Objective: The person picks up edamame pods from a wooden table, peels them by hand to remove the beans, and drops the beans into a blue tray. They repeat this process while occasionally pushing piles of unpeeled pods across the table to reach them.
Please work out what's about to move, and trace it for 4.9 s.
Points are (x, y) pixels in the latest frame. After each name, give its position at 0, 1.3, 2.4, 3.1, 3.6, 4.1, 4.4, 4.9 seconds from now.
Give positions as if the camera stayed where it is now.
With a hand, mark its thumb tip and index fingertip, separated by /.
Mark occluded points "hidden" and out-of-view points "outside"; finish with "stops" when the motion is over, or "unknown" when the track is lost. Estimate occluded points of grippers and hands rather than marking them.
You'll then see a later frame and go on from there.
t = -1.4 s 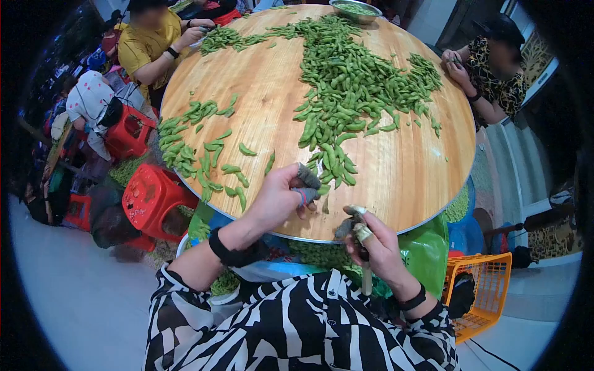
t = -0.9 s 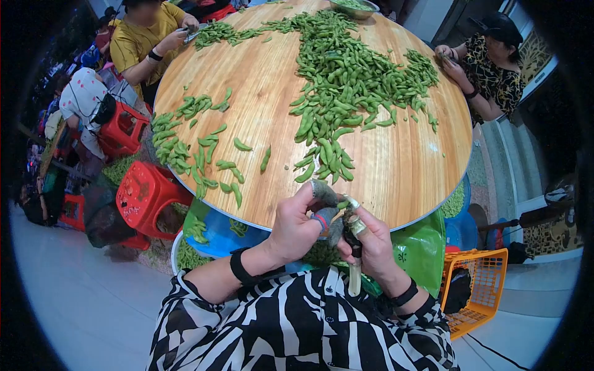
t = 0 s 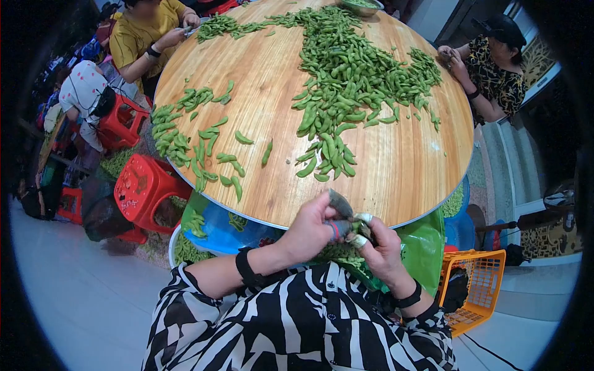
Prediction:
small knife with pale handle: (362, 232) (374, 258) (360, 256) (361, 262) (362, 261) (365, 218) (361, 223) (361, 242)
green edamame pod: (307, 169) (313, 170) (341, 201) (344, 201) (344, 196) (348, 202) (348, 218) (344, 241)
left hand: (349, 226)/(349, 213) (300, 174)/(300, 166) (327, 203)/(327, 191) (326, 216)/(336, 196) (333, 209)/(337, 192) (336, 207)/(339, 203) (338, 218)/(343, 213) (329, 245)/(332, 240)
right hand: (355, 237)/(353, 219) (366, 219)/(348, 206) (356, 211)/(335, 195) (358, 210)/(339, 194) (358, 205)/(339, 190) (349, 215)/(350, 198) (350, 224)/(360, 203) (351, 243)/(355, 233)

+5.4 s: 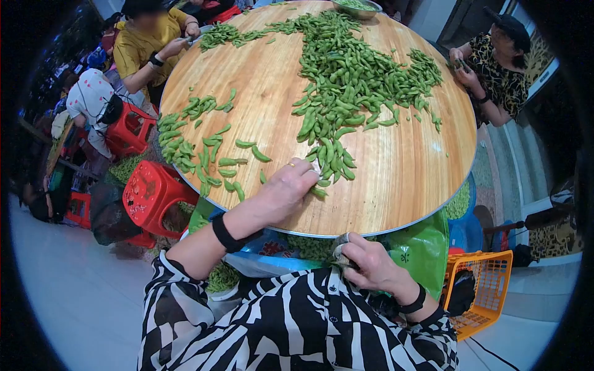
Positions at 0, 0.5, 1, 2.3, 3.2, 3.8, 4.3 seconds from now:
small knife with pale handle: (357, 248) (355, 252) (361, 254) (352, 257) (353, 253) (358, 262) (358, 261)
green edamame pod: (318, 192) (245, 162) stops
green edamame pod: (311, 158) (311, 158) (311, 158) (336, 199) (337, 205) stops
left hand: (301, 191)/(312, 182) (313, 187)/(321, 181) (269, 180)/(276, 170) (334, 208)/(331, 196) (331, 210)/(327, 196) (323, 214)/(331, 201) (324, 212)/(327, 208)
right hand: (347, 267)/(346, 256) (355, 249)/(347, 235) (361, 244)/(351, 230) (350, 213)/(333, 198) (347, 215)/(334, 196) (347, 217)/(330, 202) (344, 221)/(333, 204)

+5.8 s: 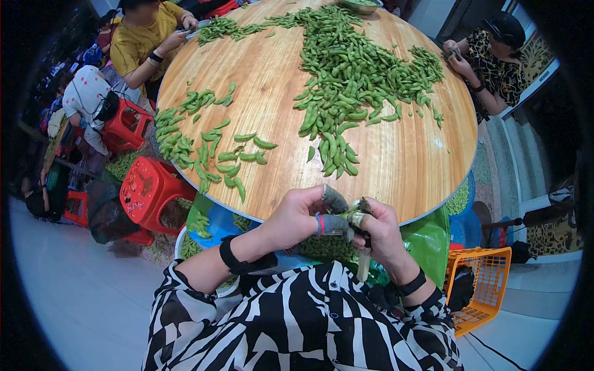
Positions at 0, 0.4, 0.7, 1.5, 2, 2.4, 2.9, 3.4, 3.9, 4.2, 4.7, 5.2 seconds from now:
small knife with pale handle: (365, 252) (363, 258) (361, 256) (371, 269) (364, 262) (362, 254) (363, 251) (370, 223) (362, 244) (363, 242) (369, 250) (360, 253)
green edamame pod: hidden hidden hidden hidden (323, 161) (349, 196) (346, 200) (355, 211) hidden hidden hidden hidden
green edamame pod: hidden hidden hidden hidden hidden hidden hidden hidden hidden (336, 141) (341, 184) (345, 192)
left hand: (342, 218)/(346, 206) (337, 220)/(339, 216) (338, 222)/(340, 214) (305, 156)/(301, 149) (323, 173)/(324, 163) (345, 201)/(345, 183) (341, 202)/(337, 179) (353, 213)/(353, 193) (305, 167)/(302, 157) (332, 149)/(325, 142) (335, 190)/(335, 180) (332, 195)/(340, 188)
right hand: (356, 216)/(352, 218) (353, 222)/(345, 222) (351, 216)/(345, 221) (342, 241)/(345, 244) (361, 224)/(346, 220) (363, 210)/(346, 190) (355, 213)/(343, 192) (356, 224)/(355, 205) (351, 249)/(353, 241) (358, 241)/(350, 231) (372, 201)/(353, 191) (362, 206)/(341, 191)

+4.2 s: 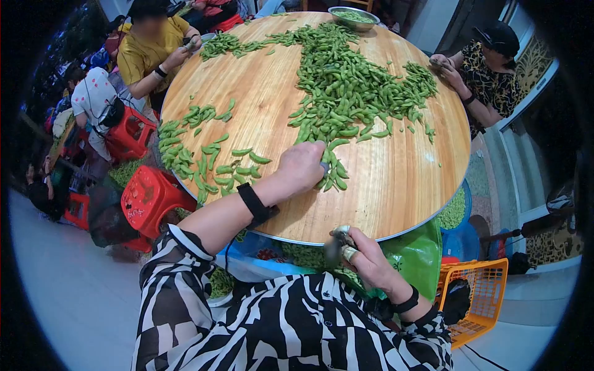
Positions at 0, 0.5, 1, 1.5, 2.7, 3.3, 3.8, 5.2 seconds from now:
small knife with pale handle: (349, 252) (354, 259) (345, 262) (346, 263) (348, 267) (353, 263) (353, 233) (354, 251)
green edamame pod: (326, 157) (328, 197) (331, 204) (333, 207) (324, 214) (331, 213) (337, 235) hidden
left hand: (322, 164)/(316, 157) (322, 202)/(322, 193) (319, 207)/(327, 200) (323, 210)/(330, 201) (311, 225)/(318, 208) (317, 223)/(326, 228) (321, 249)/(322, 244) (285, 184)/(286, 174)
right hand: (344, 252)/(337, 242) (356, 213)/(339, 204) (346, 217)/(328, 204) (347, 219)/(330, 202) (341, 221)/(321, 212) (341, 229)/(331, 220) (344, 241)/(345, 223) (345, 255)/(341, 246)

